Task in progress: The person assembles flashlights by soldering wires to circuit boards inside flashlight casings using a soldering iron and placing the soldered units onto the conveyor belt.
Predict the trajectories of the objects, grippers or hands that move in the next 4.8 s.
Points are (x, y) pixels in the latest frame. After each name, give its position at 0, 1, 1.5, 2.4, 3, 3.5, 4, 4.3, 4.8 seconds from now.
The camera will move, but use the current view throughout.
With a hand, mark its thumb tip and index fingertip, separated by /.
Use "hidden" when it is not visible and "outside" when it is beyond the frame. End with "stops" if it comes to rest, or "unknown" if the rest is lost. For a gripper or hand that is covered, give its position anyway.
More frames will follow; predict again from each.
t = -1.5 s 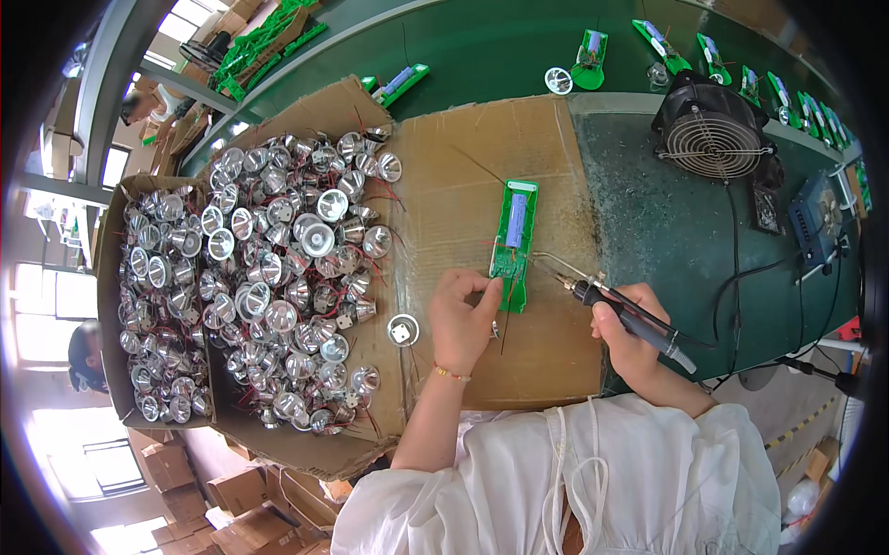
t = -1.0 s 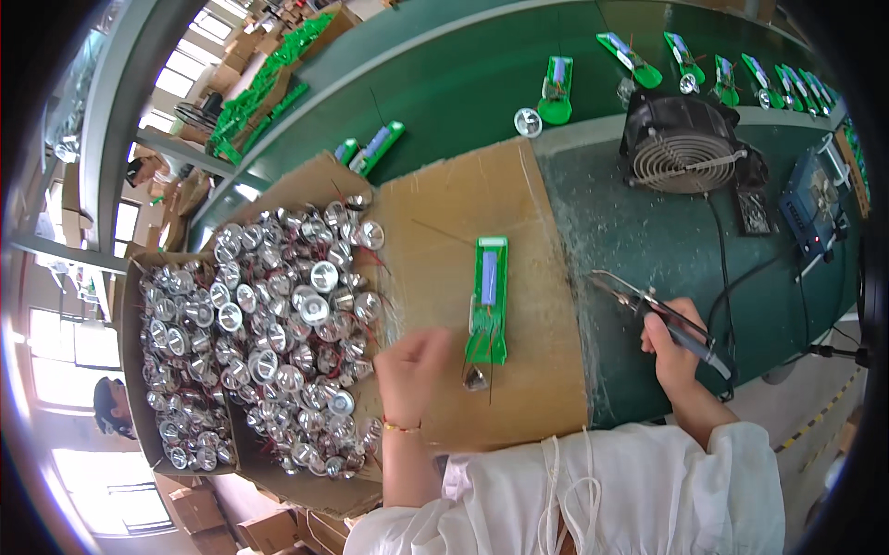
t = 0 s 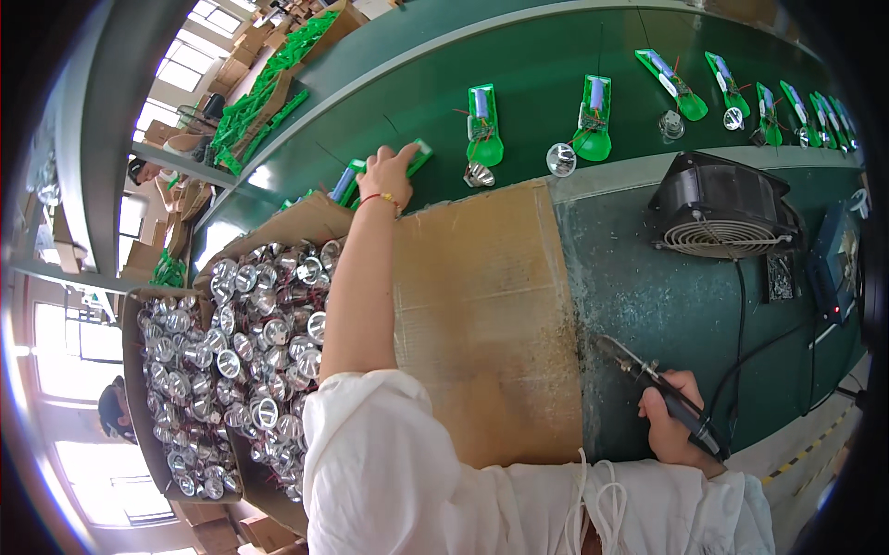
soldering iron with solder feeder: (672, 400) (686, 375) (639, 454) (626, 455) (626, 456) (621, 451) (632, 441) (659, 418) (667, 374)
green flashlight casing with battery: (399, 169) (522, 398) stops
silver LED reflector with wires: (396, 437) (396, 437) (494, 478) (507, 473) (509, 473) (515, 475) (513, 475) (519, 477) (512, 472)
left hand: (400, 181)/(414, 145) (405, 457)/(402, 439) (499, 439)/(498, 432) (520, 430)/(514, 433) (521, 429)/(514, 432) (520, 427)/(511, 434) (520, 423)/(512, 430) stops
right hand: (647, 390)/(657, 382) (666, 363)/(668, 358) (615, 447)/(623, 436) (599, 449)/(611, 440) (602, 449)/(614, 439) (596, 443)/(605, 436) (606, 430)/(613, 425) (642, 410)/(645, 403) (655, 368)/(655, 362)

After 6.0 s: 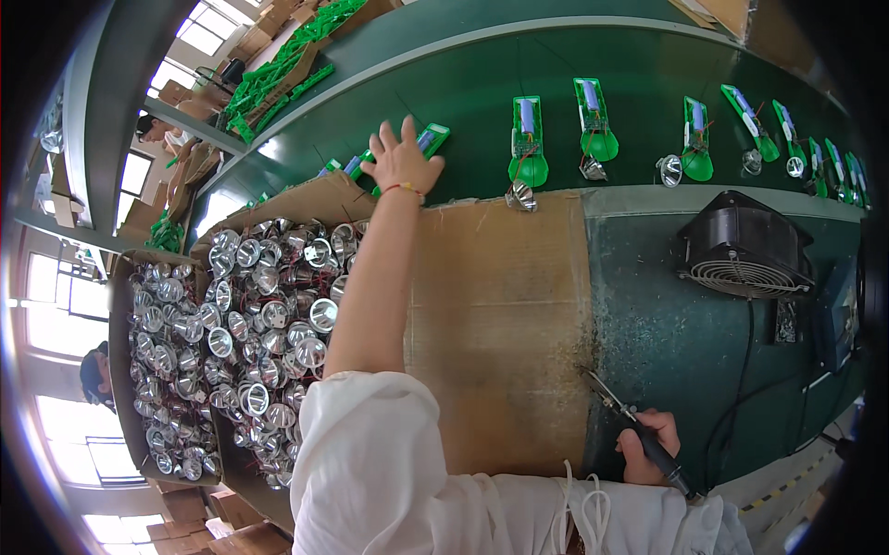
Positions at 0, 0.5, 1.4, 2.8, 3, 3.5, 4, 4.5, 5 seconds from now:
soldering iron with solder feeder: (645, 438) (659, 430) (660, 435) (602, 463) (608, 464) (617, 461) (601, 457) (605, 455) (612, 451)
green flashlight casing with battery: (414, 155) (506, 328) (513, 392) stops
silver LED reflector with wires: hidden hidden (400, 383) (474, 430) (475, 429) (470, 448) (485, 452) (482, 459) (477, 465)
left hand: (433, 158)/(413, 124) (520, 337)/(482, 277) (378, 340)/(386, 344) (498, 418)/(493, 416) (497, 417)/(492, 415) (472, 427)/(470, 412) (499, 418)/(493, 418) (502, 416)/(495, 421) (491, 410)/(489, 409)
right hand: (626, 431)/(640, 417) (635, 416)/(642, 407) (639, 411)/(643, 408) (578, 454)/(593, 449) (584, 454)/(598, 449) (595, 454)/(608, 446) (578, 451)/(591, 445) (579, 446)/(592, 438) (592, 442)/(604, 434)

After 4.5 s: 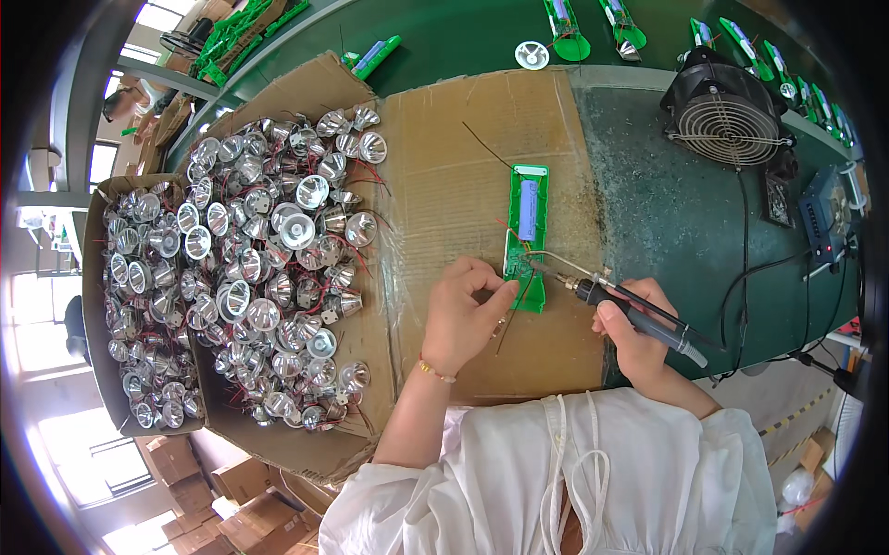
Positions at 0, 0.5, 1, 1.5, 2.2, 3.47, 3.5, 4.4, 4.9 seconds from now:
soldering iron with solder feeder: (629, 314) (636, 310) (668, 293) (648, 291) (665, 279) (673, 277) (673, 276) (632, 339) (613, 330)
green flashlight casing with battery: (526, 239) (526, 239) (478, 48) (512, 16) stops
green flashlight casing with battery: (374, 57) (374, 57) (374, 57) (383, 35) (513, 259) stops
silver LED reflector with wires: (497, 326) (495, 326) (483, 102) (509, 53) stops
left hand: (512, 282)/(504, 291) (499, 275)/(495, 278) (466, 84)/(462, 89) (386, 44)/(384, 24) (396, 221)/(353, 194) (420, 314)/(435, 287) (420, 314)/(437, 288) (493, 296)/(486, 297) (495, 291)/(485, 298)
right hand: (601, 303)/(612, 297) (613, 300)/(624, 293) (632, 271)/(641, 270) (621, 282)/(631, 277) (632, 262)/(641, 262) (649, 255)/(655, 254) (649, 256)/(654, 255) (600, 333)/(611, 322) (582, 323)/(596, 320)

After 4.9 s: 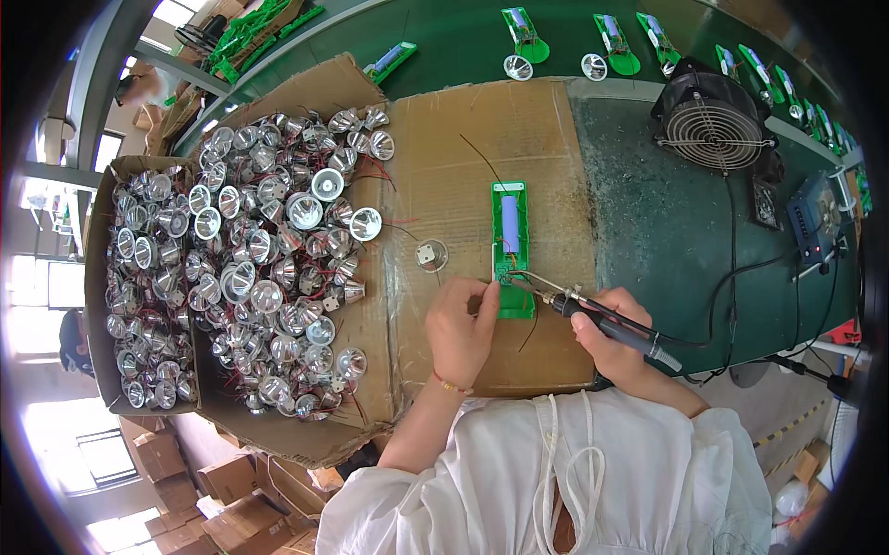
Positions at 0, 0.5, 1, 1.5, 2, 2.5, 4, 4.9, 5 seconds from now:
soldering iron with solder feeder: (607, 322) (621, 323) (618, 329) (631, 321) (670, 295) (642, 292) (656, 317) (624, 338) (626, 338)
green flashlight casing with battery: (511, 250) (511, 250) (511, 250) (511, 250) (533, 202) (523, 40) stops
green flashlight casing with battery: (389, 61) (389, 61) (389, 61) (389, 61) (389, 61) (408, 56) (528, 273) stops
silver LED reflector with wires: (474, 305) (474, 305) (486, 309) (486, 307) (539, 296) (498, 70) stops
silver LED reflector with wires: (431, 255) (431, 255) (431, 255) (431, 255) (431, 255) (431, 255) (478, 334) (484, 331) (485, 329)
left hand: (494, 283)/(485, 290) (495, 281)/(486, 285) (509, 293)/(502, 292) (506, 293)/(499, 294) (510, 246)/(503, 250) (416, 74)/(401, 40) (475, 295)/(472, 292) (508, 306)/(502, 312) (507, 306)/(501, 312)
right hand: (577, 314)/(590, 313) (594, 312)/(605, 307) (588, 318)/(600, 314) (605, 311)/(617, 308) (643, 277)/(652, 277) (617, 282)/(628, 280) (635, 306)/(641, 303) (593, 331)/(604, 324) (595, 330)/(606, 324)

